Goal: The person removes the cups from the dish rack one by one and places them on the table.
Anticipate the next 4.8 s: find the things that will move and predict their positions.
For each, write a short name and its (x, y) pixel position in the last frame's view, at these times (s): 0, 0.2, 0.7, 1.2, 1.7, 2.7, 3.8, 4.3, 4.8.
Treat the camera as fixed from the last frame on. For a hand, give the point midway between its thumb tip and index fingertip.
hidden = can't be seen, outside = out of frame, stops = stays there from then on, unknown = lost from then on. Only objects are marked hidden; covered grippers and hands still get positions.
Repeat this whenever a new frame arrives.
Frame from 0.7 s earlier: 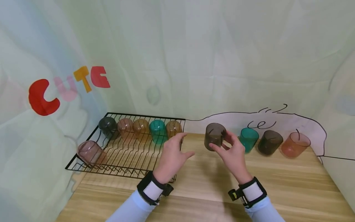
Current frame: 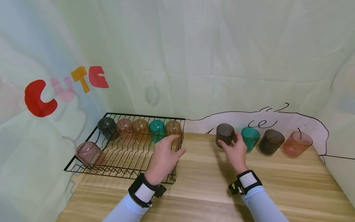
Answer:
translucent pink plastic cup: (90, 154) (90, 154) (90, 154) (90, 154) (90, 154) hidden hidden hidden (123, 136)
left hand: (177, 142) (176, 142) (176, 143) (165, 141) (136, 136) (107, 141) (97, 149) (102, 144) (116, 134)
right hand: (219, 135) (220, 135) (222, 136) (223, 138) (219, 146) (208, 158) unknown

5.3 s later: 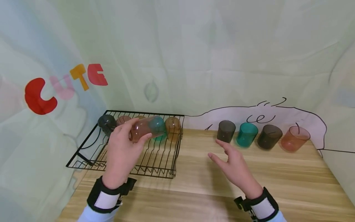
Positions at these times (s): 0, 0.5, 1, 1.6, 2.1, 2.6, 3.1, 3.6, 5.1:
translucent pink plastic cup: (148, 128) (167, 127) (183, 131) (192, 134) (194, 135) (196, 136) (198, 139) (197, 139) (205, 131)
left hand: (139, 128) (157, 128) (172, 132) (182, 134) (185, 139) (187, 142) (189, 144) (189, 144) (170, 139)
right hand: (205, 146) (201, 144) (197, 143) (195, 142) (197, 139) (197, 136) (194, 138) (194, 139) (200, 129)

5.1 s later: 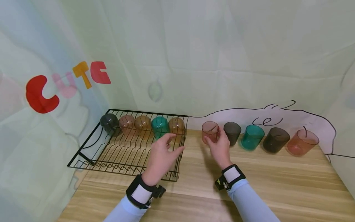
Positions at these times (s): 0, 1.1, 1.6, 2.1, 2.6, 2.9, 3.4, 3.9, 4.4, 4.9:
dark smoky plastic cup: (110, 125) (110, 125) (110, 125) (114, 123) (117, 122) (116, 122) (117, 124) (115, 131) (109, 126) (125, 120)
left hand: (175, 141) (145, 125) (124, 118) (117, 118) (112, 119) (110, 120) (109, 121) (106, 124) (100, 123) (119, 116)
right hand: (204, 131) (211, 140) (213, 146) (212, 148) (211, 149) stops

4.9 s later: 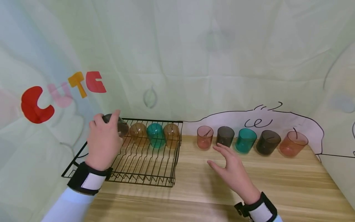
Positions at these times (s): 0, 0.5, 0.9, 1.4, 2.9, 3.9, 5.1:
dark smoky plastic cup: (118, 125) (145, 130) (170, 136) (186, 140) (196, 138) (199, 141) (276, 138)
left hand: (114, 123) (142, 129) (163, 136) (177, 140) (185, 144) (190, 149) (165, 137)
right hand: (203, 153) (203, 153) (201, 154) (197, 153) (199, 140) (197, 138) (272, 137)

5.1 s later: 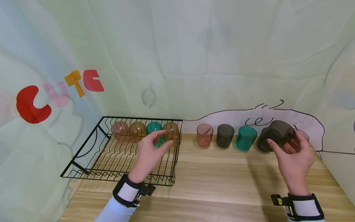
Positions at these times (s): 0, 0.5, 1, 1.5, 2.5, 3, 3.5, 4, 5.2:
dark smoky plastic cup: (277, 136) (299, 149) (299, 154) (300, 156) stops
translucent pink plastic cup: (120, 131) (120, 131) (120, 131) (120, 131) (120, 131) (121, 131) (122, 131) (119, 134) (139, 129)
left hand: (164, 136) (161, 138) (159, 140) (156, 140) (111, 125) (113, 126) (118, 127) (114, 130) (134, 128)
right hand: (273, 135) (295, 147) (296, 152) (296, 154) (250, 140) (207, 156) (200, 163) (202, 160) (207, 155)

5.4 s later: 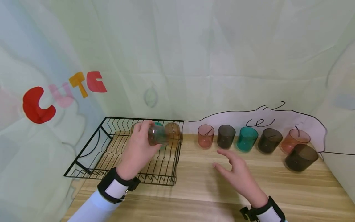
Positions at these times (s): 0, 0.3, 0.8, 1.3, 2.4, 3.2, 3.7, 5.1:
translucent pink plastic cup: (157, 134) (177, 140) (193, 142) (198, 144) (198, 143) (200, 143) (201, 144) (269, 147)
left hand: (151, 135) (169, 139) (185, 142) (193, 144) (192, 144) (193, 146) (194, 148) (167, 137)
right hand: (207, 156) (206, 156) (198, 160) (199, 153) (202, 144) (198, 140) (198, 142) (265, 147)

